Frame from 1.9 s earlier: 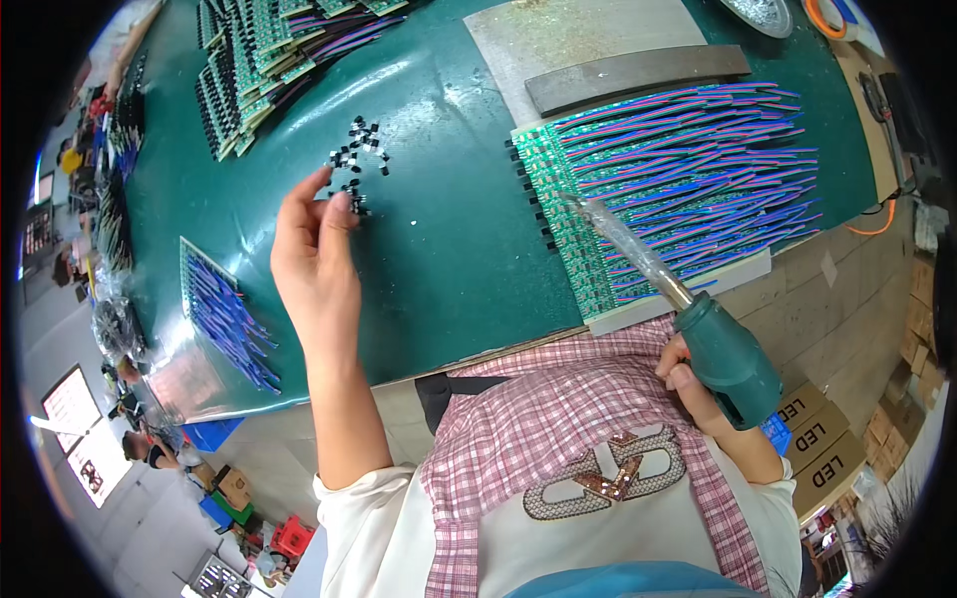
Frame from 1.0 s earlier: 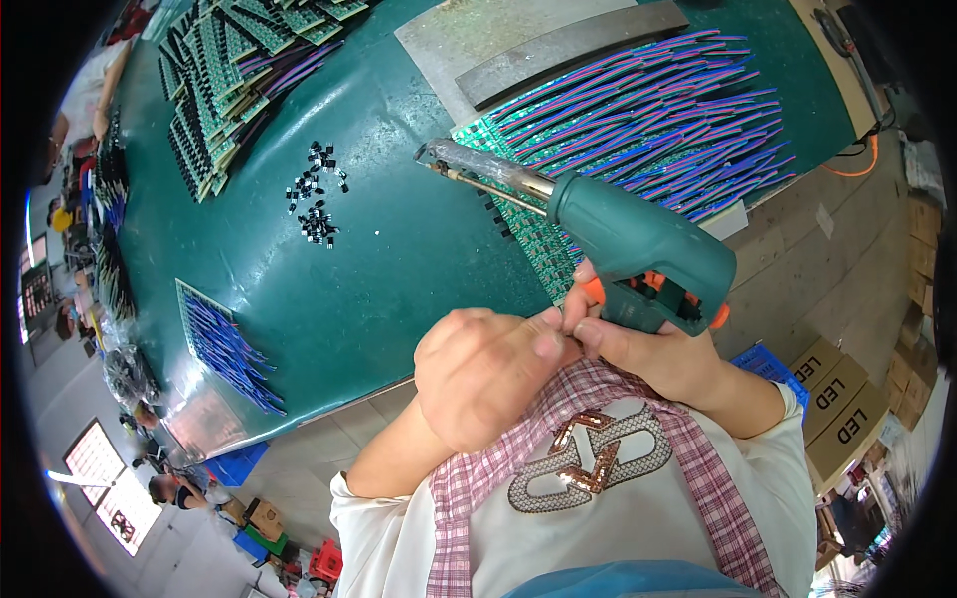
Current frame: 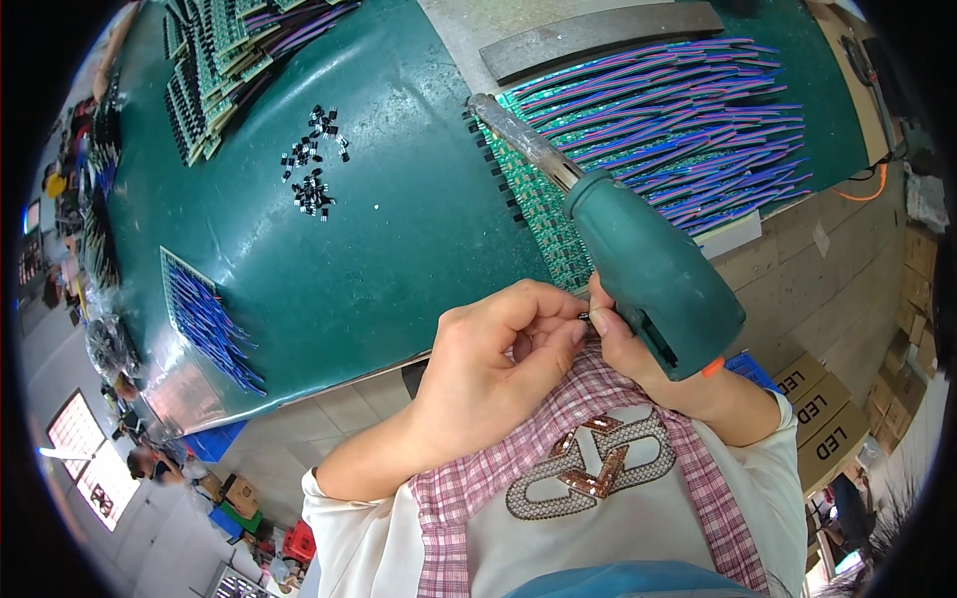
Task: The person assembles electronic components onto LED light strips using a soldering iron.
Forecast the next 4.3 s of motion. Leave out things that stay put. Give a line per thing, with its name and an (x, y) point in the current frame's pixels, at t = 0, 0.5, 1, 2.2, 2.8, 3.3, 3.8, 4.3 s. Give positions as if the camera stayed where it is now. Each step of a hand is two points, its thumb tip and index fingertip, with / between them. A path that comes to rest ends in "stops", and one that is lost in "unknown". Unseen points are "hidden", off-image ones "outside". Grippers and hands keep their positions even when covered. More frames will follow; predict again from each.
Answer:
green soldering gun: (621, 232) (705, 320) (707, 349) (692, 366) (695, 362) (698, 361) (704, 355) (701, 355)
small black electronic component: (583, 315) (528, 238) (529, 228) stops
left hand: (570, 330)/(571, 316) (518, 239)/(521, 256) (518, 234)/(522, 256) (527, 232)/(522, 250) (517, 236)/(520, 255) (527, 230)/(522, 249) (518, 237)/(518, 258) (516, 238)/(518, 257)
right hand: (590, 337)/(590, 275) (642, 355)/(647, 327) (651, 379)/(656, 358) (658, 377)/(659, 373) (657, 369)/(662, 362) (659, 370)/(667, 352) (663, 365)/(669, 356) (662, 367)/(667, 362)

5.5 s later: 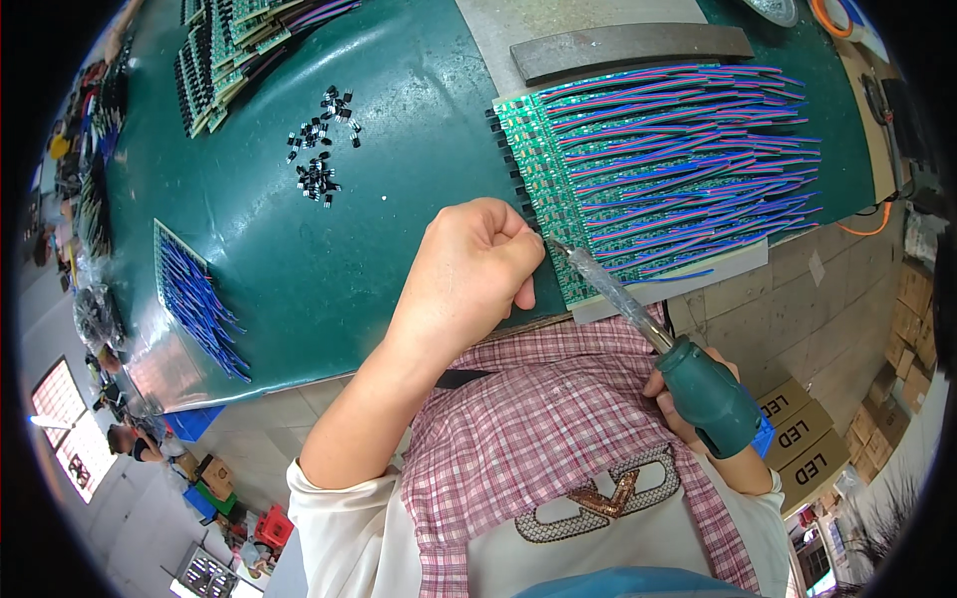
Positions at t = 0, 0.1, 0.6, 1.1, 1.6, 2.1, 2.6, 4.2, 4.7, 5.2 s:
green soldering gun: (694, 375) (694, 376) (690, 375) (719, 369) hidden (887, 239) (806, 254) (705, 378) (698, 380) (693, 386)
left hand: (535, 238)/(530, 256) (533, 238)/(529, 256) (528, 244)/(526, 265) (528, 244)/(528, 264) (536, 237)/(529, 254) (339, 167)/(361, 163) (339, 91)/(334, 87) (536, 255)/(537, 270) stops
right hand: (656, 384)/(660, 377) (654, 384)/(660, 378) (652, 384)/(659, 377) (660, 395)/(672, 364) (842, 63)/(836, 64) (843, 280)/(845, 226) (746, 305)/(752, 241) (652, 402)/(656, 377) (657, 397)/(660, 379) (651, 397)/(659, 391)

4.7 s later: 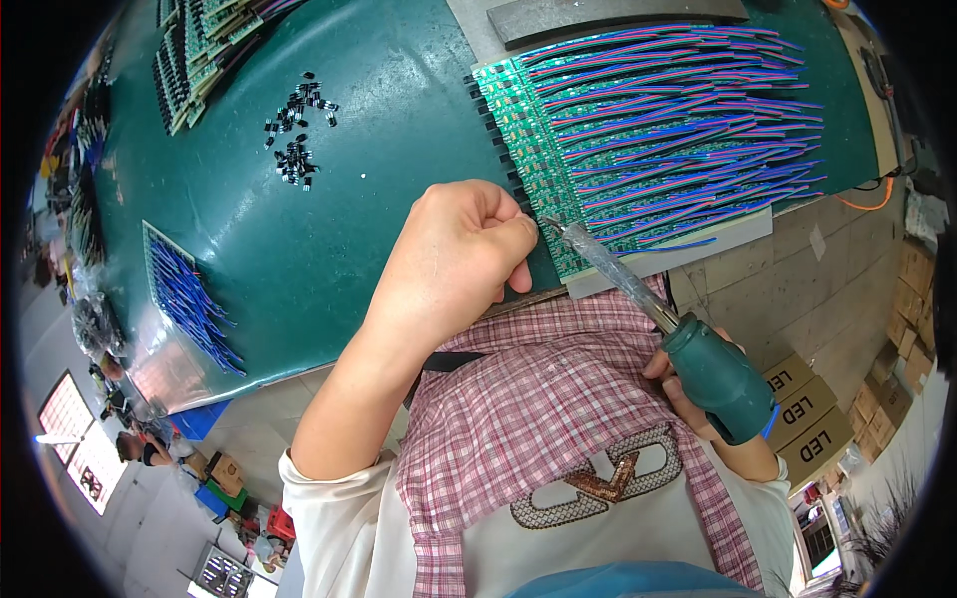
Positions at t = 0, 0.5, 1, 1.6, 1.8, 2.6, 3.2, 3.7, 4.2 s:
green soldering gun: (703, 356) (697, 362) (707, 365) (713, 354) (721, 338) (719, 323) (656, 228) (697, 313) (708, 361)
small black electronic component: hidden hidden hidden hidden hidden hidden (588, 302) (543, 257) (539, 231)
left hand: (528, 227)/(524, 245) (528, 225)/(522, 246) (530, 224)/(521, 246) (521, 229)/(522, 249) (538, 224)/(532, 243) (314, 101)/(311, 98) (580, 313)/(585, 291) (534, 259)/(536, 274) (529, 239)/(527, 263)
right hand: (660, 375)/(663, 356) (654, 374)/(663, 368) (663, 370)/(665, 364) (660, 373)/(665, 348) (661, 365)/(666, 352) (668, 350)/(669, 322) (589, 318)/(601, 264) (630, 353)/(645, 307) (653, 382)/(667, 352)

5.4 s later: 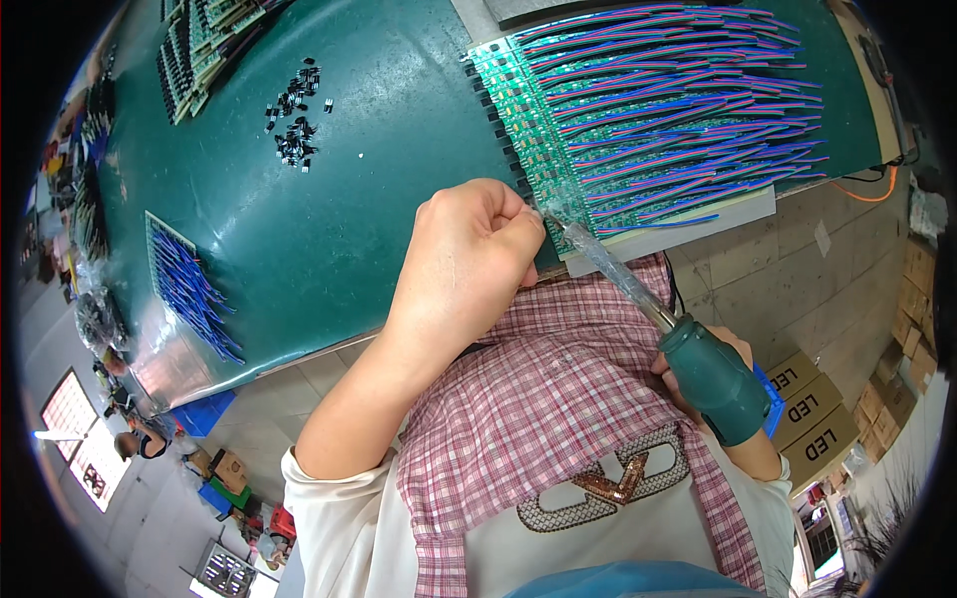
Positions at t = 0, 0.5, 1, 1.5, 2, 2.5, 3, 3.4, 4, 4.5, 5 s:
green soldering gun: (701, 357) (717, 355) (701, 354) (713, 351) (717, 342) (732, 307) (718, 312) (724, 294) (655, 272) (714, 246) (664, 248)
small black electronic component: hidden hidden hidden hidden hidden hidden hidden (521, 231) (598, 292) (612, 286) (607, 293)
left hand: (527, 217)/(525, 241) (529, 216)/(523, 241) (529, 216)/(523, 242) (529, 217)/(524, 242) (531, 218)/(528, 241) (301, 75)/(293, 63) (294, 62)/(286, 65) (495, 232)/(503, 227) (579, 302)/(593, 300) (594, 288)/(609, 273) (585, 307)/(593, 290)
right hand: (661, 364)/(664, 361) (670, 363)/(672, 358) (669, 361)/(667, 357) (671, 363)/(669, 352) (671, 356)/(674, 333) (674, 338)/(679, 307) (663, 343)/(673, 304) (648, 333)/(655, 289) (588, 325)/(611, 256) (617, 300)/(625, 248) (608, 304)/(620, 252)

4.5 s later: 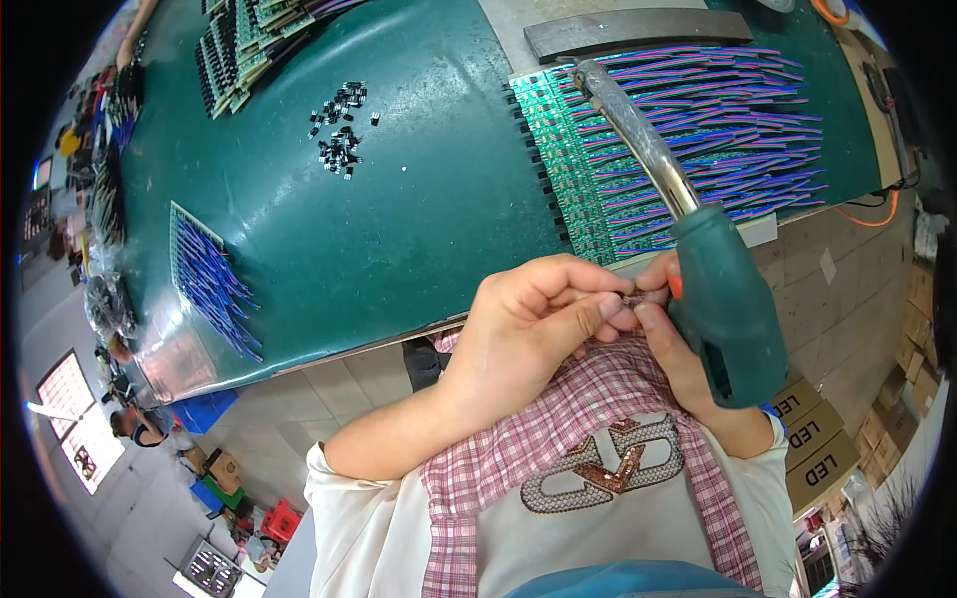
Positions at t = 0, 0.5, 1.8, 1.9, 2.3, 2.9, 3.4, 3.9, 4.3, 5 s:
green soldering gun: (718, 266) (674, 268) (713, 367) (718, 370) (708, 374) (708, 382) (713, 378) (856, 54) (792, 343) (720, 375)
small black electronic component: (628, 300) (622, 308) (568, 248) stops
left hand: (612, 301)/(625, 289) (603, 319)/(610, 304) (557, 247)/(552, 272) stops
right hand: (632, 313)/(641, 266) (621, 319)/(634, 272) (674, 383)/(683, 355) (674, 385)/(677, 361) (674, 376)/(675, 367) (672, 389)/(676, 382) (676, 377)/(679, 369) (817, 85)/(819, 71) (725, 371)/(735, 318) (680, 382)/(682, 369)

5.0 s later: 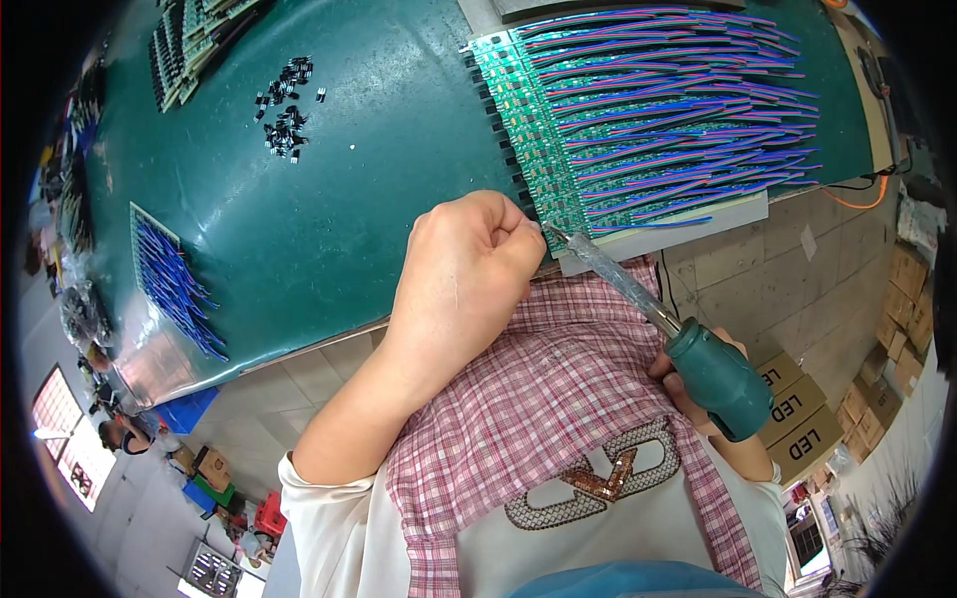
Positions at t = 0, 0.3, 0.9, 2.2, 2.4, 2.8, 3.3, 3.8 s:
green soldering gun: (706, 359) (705, 359) (704, 360) (703, 362) (710, 359) (705, 358) (745, 337) hidden
right hand: (663, 366)/(665, 353) (661, 368)/(665, 355) (662, 369)/(665, 354) (662, 366)/(667, 362) (666, 364)/(669, 356) (664, 363)/(665, 353) (686, 349)/(696, 319) (828, 62)/(825, 50)

